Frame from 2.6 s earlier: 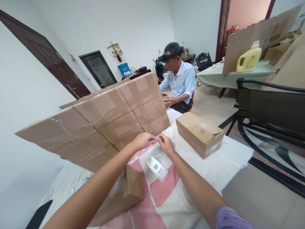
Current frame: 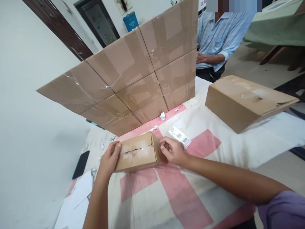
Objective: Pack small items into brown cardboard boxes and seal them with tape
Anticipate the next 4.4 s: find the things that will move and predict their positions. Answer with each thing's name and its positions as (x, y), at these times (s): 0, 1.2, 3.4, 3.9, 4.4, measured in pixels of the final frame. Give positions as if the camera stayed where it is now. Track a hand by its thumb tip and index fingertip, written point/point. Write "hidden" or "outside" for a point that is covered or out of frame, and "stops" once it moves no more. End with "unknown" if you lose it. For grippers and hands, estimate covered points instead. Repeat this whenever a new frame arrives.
small taped cardboard box: (138, 153) (303, 142) (236, 92) stops
brown cardboard box with tabbed flaps: hidden hidden (39, 155) (121, 198) hidden
green canister: (93, 123) (93, 123) (38, 190) hidden hidden
left hand: (120, 144)/(120, 143) (138, 156)/(140, 155) (73, 179)/(61, 180) unknown
right hand: (161, 148)/(159, 145) outside (57, 172)/(43, 154) (155, 192)/(134, 181) unknown

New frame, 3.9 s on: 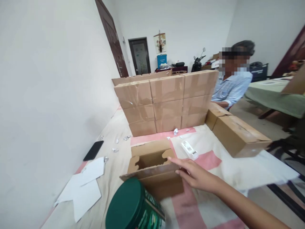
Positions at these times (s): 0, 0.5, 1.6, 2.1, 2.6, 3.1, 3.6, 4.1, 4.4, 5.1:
brown cardboard box with tabbed flaps: (153, 169) (177, 178) (159, 178) (158, 179) (160, 180) (160, 179) (159, 182) (159, 183) (157, 183) (155, 178)
green canister: hidden hidden (147, 175) (148, 181) (148, 181) (145, 183) (156, 185) (156, 185) (156, 185) (159, 183)
right hand: (178, 171)/(165, 159) outside/(154, 139) (154, 191)/(143, 152) (153, 175)/(144, 175) (155, 183)/(145, 174) (153, 188)/(139, 178) (167, 172)/(168, 174) (175, 178)/(181, 179) (189, 172)/(189, 172) (189, 174)/(185, 168)

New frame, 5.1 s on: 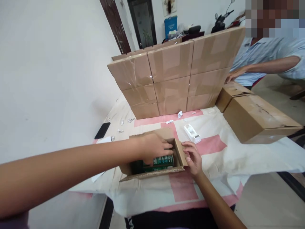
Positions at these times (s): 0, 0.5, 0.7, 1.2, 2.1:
green canister: (155, 163) (150, 167) (150, 169) (150, 170) (155, 162)
left hand: (151, 164)/(173, 157) (171, 161)/(166, 158) (171, 162)/(165, 160) (173, 167)/(166, 163) (90, 194)/(110, 161)
right hand: (187, 157)/(183, 151) (184, 159)/(180, 151) (183, 160)/(180, 152) (174, 167)/(172, 154) (179, 176)/(174, 159)

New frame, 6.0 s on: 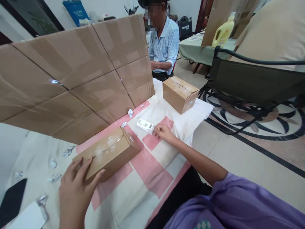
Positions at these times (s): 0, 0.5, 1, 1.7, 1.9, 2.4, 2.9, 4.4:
brown cardboard box with tabbed flaps: hidden (94, 166) (99, 161) (108, 152) (108, 151) (109, 149) (114, 147) (113, 148)
small blue-bordered white label: hidden hidden hidden hidden hidden (134, 122) (130, 140) (137, 149)
strip of clear tape: (154, 132) (129, 168) (102, 151) (103, 154) stops
right hand: (153, 132)/(161, 133) (130, 182)/(133, 182) (113, 148)/(103, 140) (127, 126)/(122, 124) (139, 113)/(135, 114) (133, 120)/(133, 122) (130, 141)/(125, 132) (143, 147)/(141, 148)

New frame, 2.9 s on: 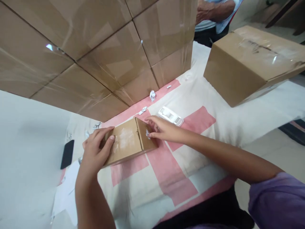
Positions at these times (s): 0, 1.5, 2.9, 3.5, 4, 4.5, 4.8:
brown cardboard box with tabbed flaps: (129, 141) (126, 146) (125, 146) (126, 147) (120, 147) stops
small blue-bordered white label: (148, 134) (157, 144) (149, 145) (152, 151) (152, 153) (155, 157) (155, 157)
right hand: (149, 136)/(144, 123) (164, 144)/(162, 145) (152, 145)/(153, 148) (152, 147)/(156, 150) (154, 148)/(149, 151) (156, 152)/(153, 153) (154, 152)/(153, 153)

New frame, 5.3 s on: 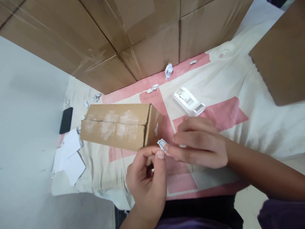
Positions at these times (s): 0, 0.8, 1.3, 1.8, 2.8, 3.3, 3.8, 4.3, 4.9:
small blue-bordered white label: (163, 145) (164, 144) (168, 143) (213, 60) hidden hidden hidden hidden hidden
crumpled white label strip: (169, 71) (169, 71) (169, 71) (169, 71) (169, 71) (169, 71) (166, 71) (168, 74) (160, 73)
small white label piece: hidden hidden hidden (152, 87) (132, 88) (93, 108) outside (38, 95) (86, 104)
left hand: (159, 150)/(163, 157) (163, 148)/(165, 150) (165, 148)/(169, 147) (110, 154)/(111, 156) (81, 140)/(77, 139) (76, 107)/(96, 119) outside/(32, 104) (36, 96)/(61, 102) (73, 100)/(96, 114)
right hand: (173, 147)/(172, 154) (172, 141)/(174, 149) (173, 145)/(182, 151) (219, 64)/(211, 59) (133, 91)/(135, 91) (96, 105)/(111, 114) (155, 61)/(161, 71) (164, 69)/(157, 67) (87, 104)/(97, 108)

